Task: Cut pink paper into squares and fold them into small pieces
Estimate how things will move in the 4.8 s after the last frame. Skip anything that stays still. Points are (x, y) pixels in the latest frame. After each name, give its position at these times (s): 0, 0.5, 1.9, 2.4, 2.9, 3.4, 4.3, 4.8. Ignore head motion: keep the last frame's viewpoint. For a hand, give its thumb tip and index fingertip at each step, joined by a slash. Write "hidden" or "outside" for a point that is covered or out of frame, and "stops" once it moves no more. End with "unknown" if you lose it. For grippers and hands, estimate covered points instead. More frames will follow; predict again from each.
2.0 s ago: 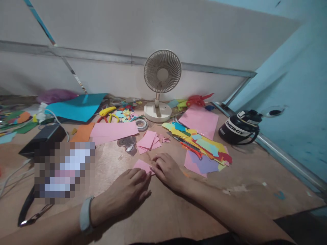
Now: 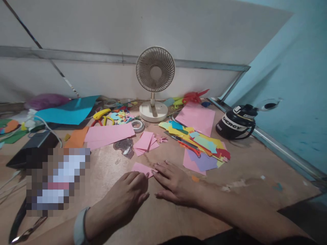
small folded pink paper: (143, 169) (143, 169) (143, 169) (144, 171) (144, 171) (148, 172) (152, 172) (151, 176)
left hand: (148, 192)/(147, 191) (148, 191)/(146, 192) (148, 195)/(151, 183) (147, 199)/(146, 189) (145, 202)/(143, 193) (142, 184)/(147, 176) (141, 190)/(152, 183) (144, 186)/(153, 181)
right hand: (157, 197)/(153, 174) (156, 197)/(152, 173) (155, 197)/(152, 173) (156, 196)/(156, 171) (155, 198)/(156, 172) (155, 197)/(148, 183) (157, 174)/(156, 159) (159, 175)/(152, 174)

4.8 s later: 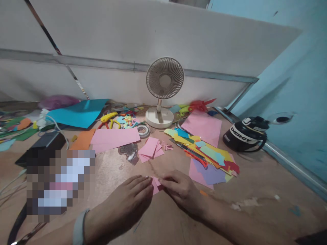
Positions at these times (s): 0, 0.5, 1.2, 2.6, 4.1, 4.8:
right hand: (164, 185)/(157, 184) (163, 188)/(158, 187) (164, 189)/(159, 189) (175, 228)/(162, 182) (166, 180)/(160, 172) (165, 181)/(162, 181)

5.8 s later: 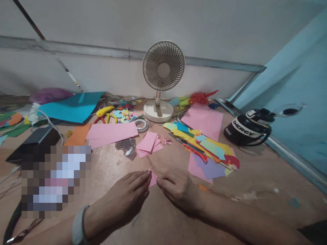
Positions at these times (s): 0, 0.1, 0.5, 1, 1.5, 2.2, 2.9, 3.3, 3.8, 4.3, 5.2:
small folded pink paper: (153, 178) (153, 178) (153, 179) (152, 179) (151, 178) (153, 177) (153, 179) (153, 179) (152, 179) (153, 178) (158, 172)
left hand: (147, 190)/(154, 181) (148, 191)/(154, 181) (147, 191)/(153, 182) (147, 189)/(154, 179) (147, 190)/(151, 177) (149, 194)/(153, 191) (152, 199)/(156, 187) (154, 202)/(155, 186) (153, 200)/(156, 188) (151, 201)/(153, 190) (151, 201)/(156, 181)
right hand: (161, 180)/(160, 185) (161, 182)/(160, 187) (160, 184)/(159, 189) (159, 188)/(158, 190) (160, 188)/(157, 191) (160, 187)/(160, 190) (153, 198)/(150, 173) (152, 204)/(150, 172) (147, 204)/(148, 170) (161, 214)/(156, 176) (166, 181)/(157, 176)

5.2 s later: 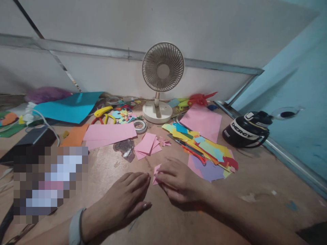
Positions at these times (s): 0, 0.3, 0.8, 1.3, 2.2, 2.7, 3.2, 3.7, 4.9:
left hand: (149, 205)/(154, 183) (150, 213)/(160, 183) (149, 214)/(159, 185) (150, 219)/(159, 184) (149, 215)/(158, 186) (150, 220)/(161, 183) (155, 227)/(163, 185) (161, 230)/(167, 183) (156, 218)/(164, 184)
right hand: (165, 183)/(155, 178) (163, 184)/(158, 184) (163, 179)/(161, 179) (166, 175)/(162, 175) (164, 174)/(159, 173) (164, 177)/(162, 178) (160, 172)/(162, 173) (156, 168)/(160, 169) (156, 168)/(159, 170)

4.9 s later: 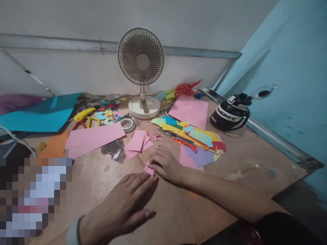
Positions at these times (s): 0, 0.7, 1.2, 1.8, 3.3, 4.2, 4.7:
left hand: (152, 214)/(157, 179) (157, 218)/(161, 184) (157, 213)/(160, 177) (160, 217)/(161, 177) (165, 196)/(161, 171) (167, 219)/(160, 187) (162, 216)/(160, 184)
right hand: (148, 165)/(151, 166) (148, 165)/(151, 166) (148, 166)/(151, 166) (148, 163)/(152, 164) (145, 166)/(149, 142) (152, 172)/(148, 143) (149, 170)/(153, 165)

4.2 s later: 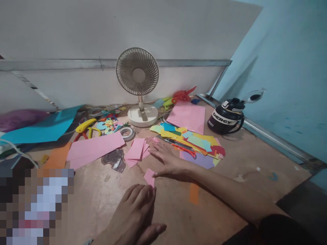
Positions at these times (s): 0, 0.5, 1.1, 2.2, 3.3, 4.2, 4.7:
small folded pink paper: (150, 178) (149, 178) (143, 188) (143, 193) (143, 194) (144, 192) (146, 197)
left hand: (167, 230)/(160, 196) (163, 227)/(160, 192) (138, 191)/(142, 189) (134, 211)/(148, 205) (138, 213)/(146, 215) (138, 212)/(151, 205) (139, 207)/(149, 199)
right hand: (152, 180)/(148, 150) (149, 179)/(153, 173) (152, 196)/(147, 197) (147, 200)/(149, 199) (145, 192)/(147, 190) (153, 193)/(143, 187) (149, 208)/(140, 178)

